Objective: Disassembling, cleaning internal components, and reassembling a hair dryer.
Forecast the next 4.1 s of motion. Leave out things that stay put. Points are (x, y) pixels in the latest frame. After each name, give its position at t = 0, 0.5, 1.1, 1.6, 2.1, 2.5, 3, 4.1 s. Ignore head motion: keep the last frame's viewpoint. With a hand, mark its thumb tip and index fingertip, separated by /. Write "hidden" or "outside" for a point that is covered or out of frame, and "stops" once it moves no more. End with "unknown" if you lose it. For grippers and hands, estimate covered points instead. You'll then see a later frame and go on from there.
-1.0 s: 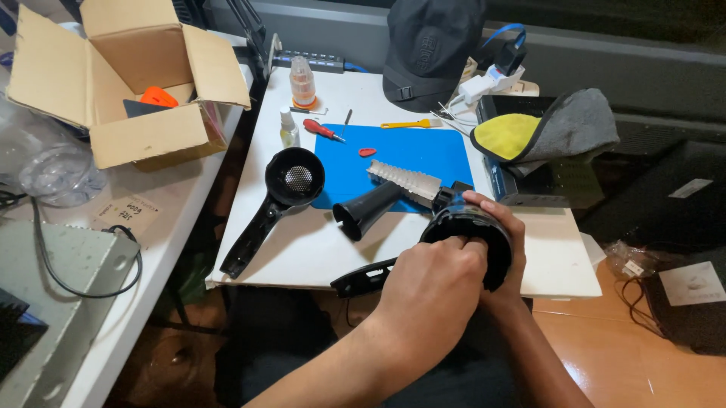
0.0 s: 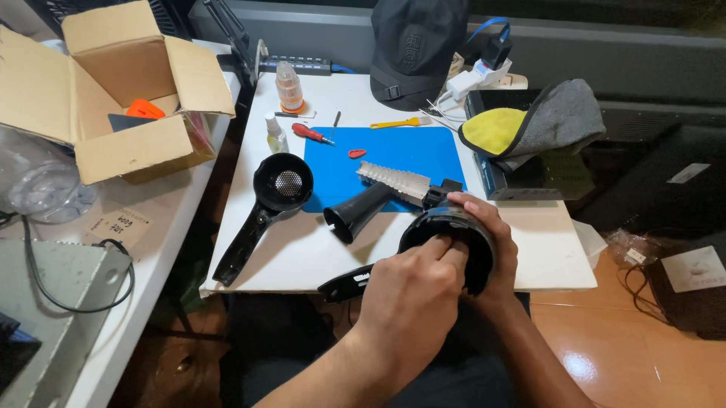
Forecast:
black hair dryer body shell with barrel and handle: (442, 241) (442, 243) (445, 244) (441, 243) (437, 244) (449, 247) (465, 249) (422, 187)
small blue cleaning brush: hidden hidden hidden hidden hidden (435, 226) (321, 175) (340, 190)
left hand: (443, 271)/(458, 262) (440, 257)/(445, 235) (444, 272)/(455, 266) (433, 279)/(447, 271) (441, 279)/(452, 272) (426, 238)/(430, 236) (325, 168)/(324, 164) (383, 239)/(380, 179)
right hand: (457, 250)/(468, 209) (442, 261)/(468, 203) (451, 257)/(472, 212) (450, 270)/(467, 210) (446, 248)/(463, 210) (443, 255)/(467, 206) (452, 225)/(468, 197) (442, 238)/(497, 170)

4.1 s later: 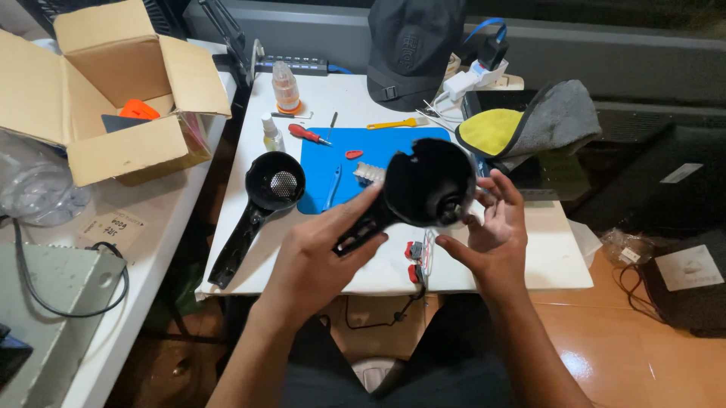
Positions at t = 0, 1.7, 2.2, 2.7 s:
black hair dryer body shell with barrel and handle: (420, 190) (449, 25) (437, 21) (435, 34)
right hand: (440, 241)/(494, 172) (486, 139)/(528, 95) (498, 149)/(525, 133) (470, 155)/(506, 138)

